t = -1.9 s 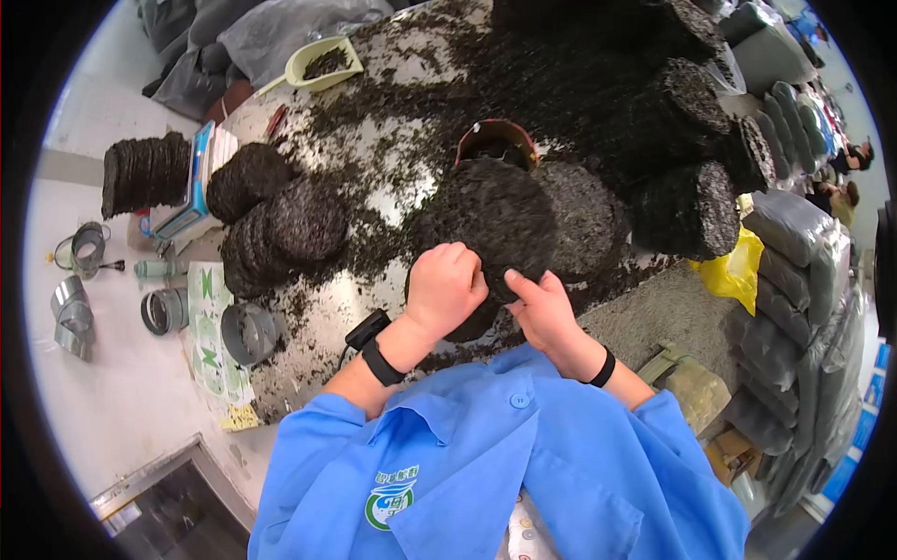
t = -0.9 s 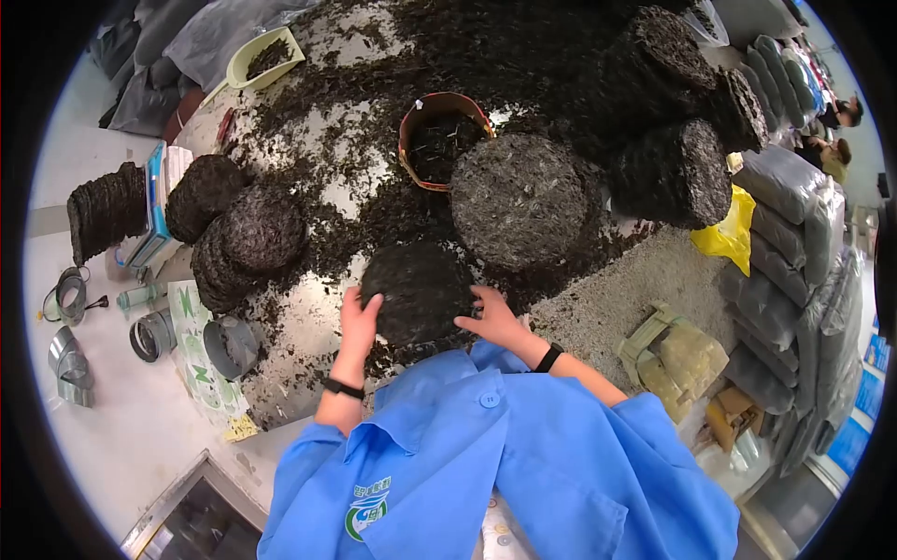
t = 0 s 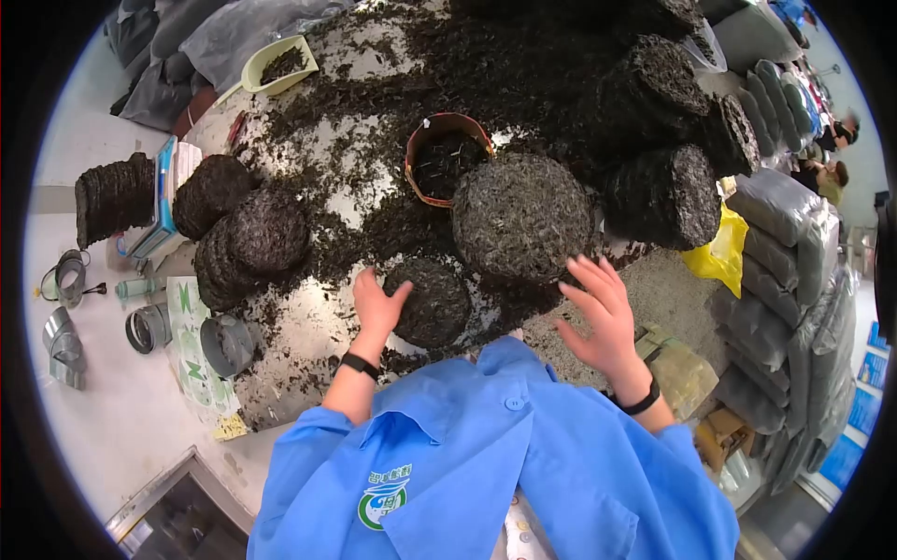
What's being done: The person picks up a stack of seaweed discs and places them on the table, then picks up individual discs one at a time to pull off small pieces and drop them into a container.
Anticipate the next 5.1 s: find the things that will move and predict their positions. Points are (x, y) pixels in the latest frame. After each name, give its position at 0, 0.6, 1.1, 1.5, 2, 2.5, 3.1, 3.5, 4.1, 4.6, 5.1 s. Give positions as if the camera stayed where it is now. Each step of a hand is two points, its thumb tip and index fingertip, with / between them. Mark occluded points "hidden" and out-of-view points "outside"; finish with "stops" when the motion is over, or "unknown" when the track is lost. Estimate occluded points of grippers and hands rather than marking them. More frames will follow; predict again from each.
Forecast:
round dark seaweed disc: (426, 301) (407, 309) (401, 296) (416, 244) (416, 244) hidden hidden hidden hidden hidden hidden
round dark seaweed disc: hidden hidden hidden (415, 317) (422, 316) (418, 316) (429, 315) (429, 310) (377, 294) (420, 319) (430, 309)
small pale sliver of debris: hidden hidden hidden hidden hidden hidden hidden hidden (381, 236) (449, 280) (452, 267)
left hand: (405, 286)/(377, 268) (380, 303)/(361, 295) (368, 320)/(351, 304) (418, 299)/(413, 282) (423, 143)/(421, 139) (424, 265)/(426, 257) (433, 253)/(434, 245) (435, 160)/(435, 171) (314, 301)/(319, 280) (403, 295)/(402, 289) (411, 274)/(416, 266)
right hand: (567, 315)/(560, 284) (446, 327)/(456, 299) (433, 313)/(446, 299) (447, 314)/(460, 300) (449, 310)/(463, 288) (450, 311)/(456, 290) (459, 305)/(464, 284) (466, 302)/(470, 282) (435, 329)/(405, 330) (458, 317)/(452, 275) (468, 307)/(452, 269)

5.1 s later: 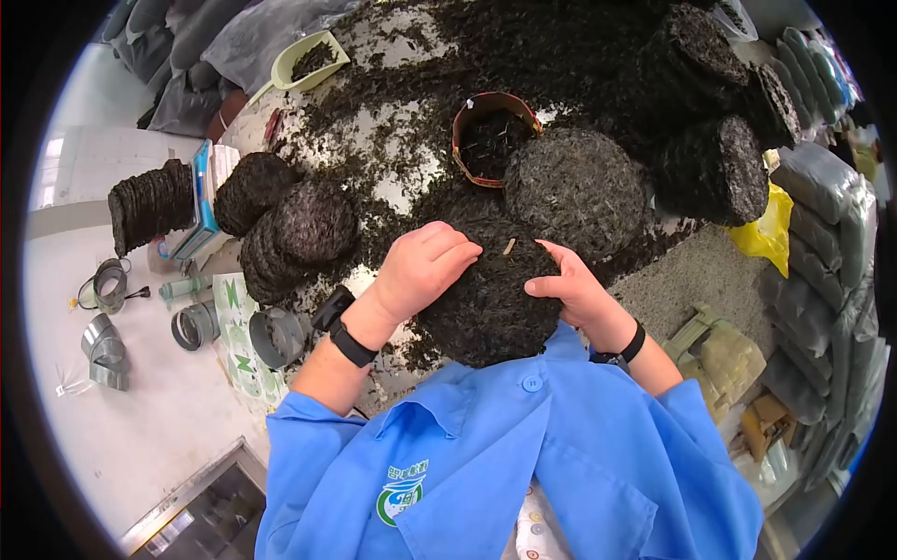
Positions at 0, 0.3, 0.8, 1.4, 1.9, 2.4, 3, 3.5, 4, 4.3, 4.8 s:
round dark seaweed disc: (488, 291) (493, 269) (504, 241) (490, 236) (496, 240) (485, 239) (512, 225) (548, 202) (566, 191) stops
round dark seaweed disc: hidden hidden hidden hidden hidden hidden hidden (462, 296) (462, 296) (462, 296) (446, 305)
small pale sliver of debris: (509, 246) (506, 219) (538, 179) (505, 175) hidden hidden hidden hidden hidden hidden hidden
left hand: (467, 256)/(472, 247) (460, 238)/(472, 229) (508, 148)/(504, 142) (497, 166)/(494, 165) (476, 138)/(475, 136) (511, 192)/(509, 182) (474, 175)/(468, 167) (435, 198)/(445, 189) (451, 293)/(425, 281) (439, 295)/(409, 278) (419, 305)/(409, 302)
right hand: (526, 287)/(509, 249) (523, 257)/(505, 223) (546, 217)/(535, 189) (519, 217)/(511, 190) (534, 222)/(528, 198) (517, 223)/(514, 200) (576, 189)/(566, 178) (604, 191)/(598, 171) (491, 295)/(482, 264) (490, 258)/(512, 215) (470, 276)/(469, 258)

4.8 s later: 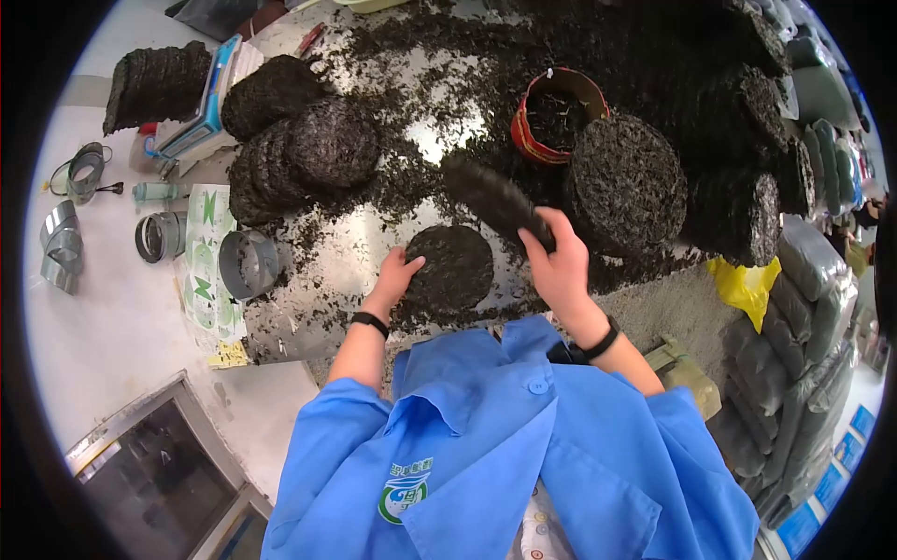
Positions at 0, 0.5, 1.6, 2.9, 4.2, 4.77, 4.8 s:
round dark seaweed disc: (498, 202) (590, 216) (625, 186) (625, 186) hidden hidden hidden
round dark seaweed disc: (448, 269) (442, 248) (504, 274) (543, 148) (595, 189) (643, 194) (643, 194)
left hand: (421, 262)/(409, 256) (402, 248)/(402, 238) (537, 218)/(543, 211) (622, 134)/(626, 126) (556, 146)/(567, 143) (655, 194)/(662, 156) (669, 203)/(678, 169)
right hand: (525, 235)/(531, 215) (640, 281)/(633, 279) (532, 275)/(526, 254) (607, 143)/(607, 126) (667, 214)/(661, 190) (712, 243)/(720, 236) (706, 246)/(710, 241)

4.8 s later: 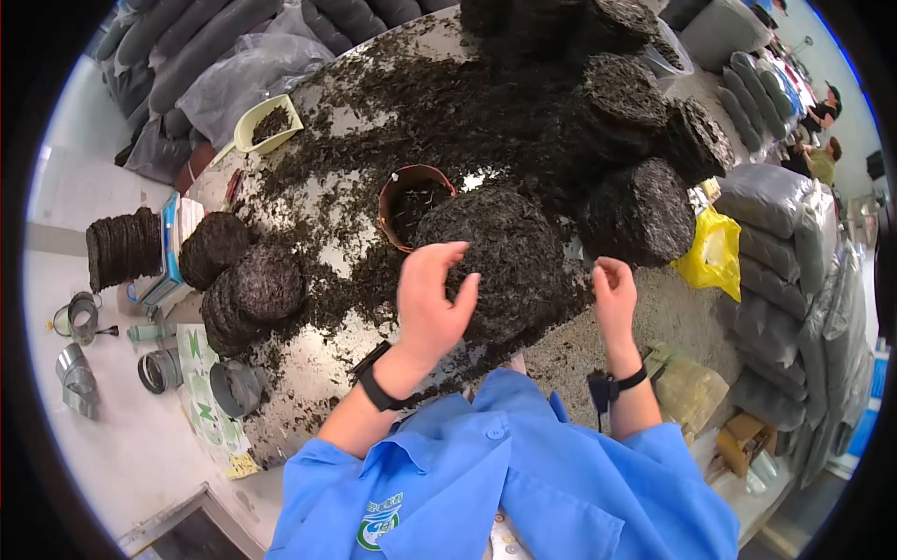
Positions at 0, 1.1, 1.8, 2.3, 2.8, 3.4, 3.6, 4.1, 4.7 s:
tall stack of seaweed discs: (496, 269) (496, 269) (482, 284) (473, 310) (405, 348) (404, 358) (384, 354) (389, 360) (398, 367)
left hand: (471, 277)/(462, 246) (500, 265)/(487, 237) (461, 308)/(445, 288) (384, 319)/(376, 307) (322, 383)/(323, 375) (334, 370)/(347, 359) (309, 384)/(318, 366) (311, 385)/(318, 375) (331, 387)/(337, 374)
right hand: (593, 272)/(598, 264) (517, 285)/(510, 252) (568, 233)/(546, 240) (532, 268)/(515, 275) (480, 281)/(468, 275) (454, 314)/(446, 317) (455, 316)/(444, 300) (455, 317)/(445, 311) (449, 327)/(454, 319)

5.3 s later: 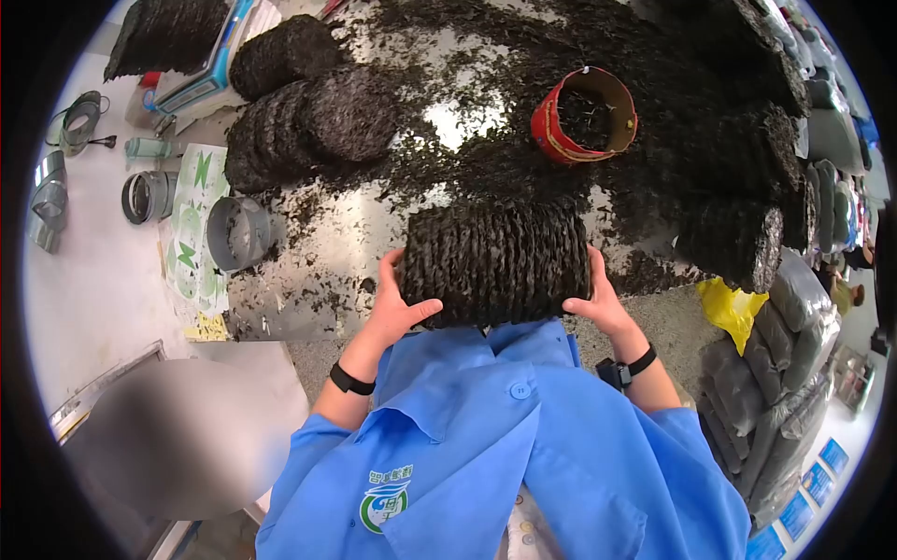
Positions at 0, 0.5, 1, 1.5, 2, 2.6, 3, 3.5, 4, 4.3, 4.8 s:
tall stack of seaweed discs: (496, 263) (662, 212) (704, 45) (717, 62) (702, 55) (702, 55) hidden hidden hidden hidden hidden
left hand: (440, 303)/(402, 245) (674, 296)/(644, 152) (765, 90)/(784, 52) (744, 91)/(747, 63) (735, 72)/(729, 59) (776, 20)/(765, 12) (781, 93)/(778, 95) (759, 79)/(757, 79) (769, 73)/(767, 76) (865, 168)/(863, 161) (620, 118)/(614, 110)
right hand: (557, 300)/(575, 245) (702, 280)/(699, 232) (713, 114)/(703, 92) (666, 117)/(653, 112) unknown

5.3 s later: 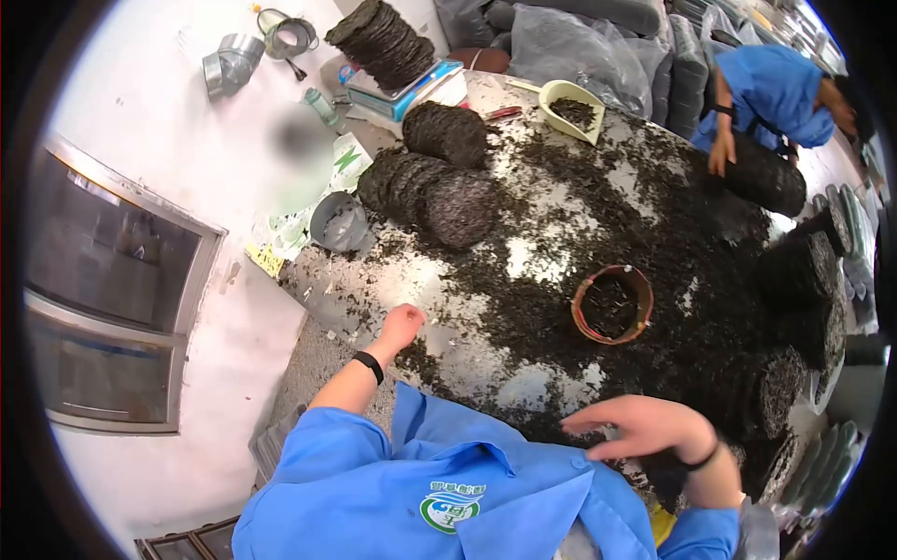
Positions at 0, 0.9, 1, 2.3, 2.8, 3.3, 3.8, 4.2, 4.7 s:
leaning stack of seaweed discs: (429, 197) (423, 195) (426, 195) (482, 329) (446, 324) (440, 321) (431, 331) stops
red cylindrical container: (611, 304) (611, 304) (611, 304) (611, 304) (611, 304) (559, 283) (501, 257) stops
round dark seaweed disc: hidden hidden hidden (488, 328) (448, 318) (443, 317) (442, 311) (449, 324) (479, 313)
left hand: (422, 315)/(418, 317) (373, 168)/(355, 174) (379, 170)/(365, 177) (450, 310)/(447, 278) (419, 330)/(399, 296) (414, 328)/(402, 304) (406, 308)/(406, 300) (412, 318)/(411, 300) (429, 327)/(428, 322)
right hand: (591, 457)/(569, 425) (430, 212)/(477, 190) (435, 210)/(483, 194) (504, 348)/(532, 340) (466, 335)/(513, 310) (548, 313)/(549, 311) (469, 342)/(497, 327) (465, 339)/(471, 326) (496, 342)/(487, 326)

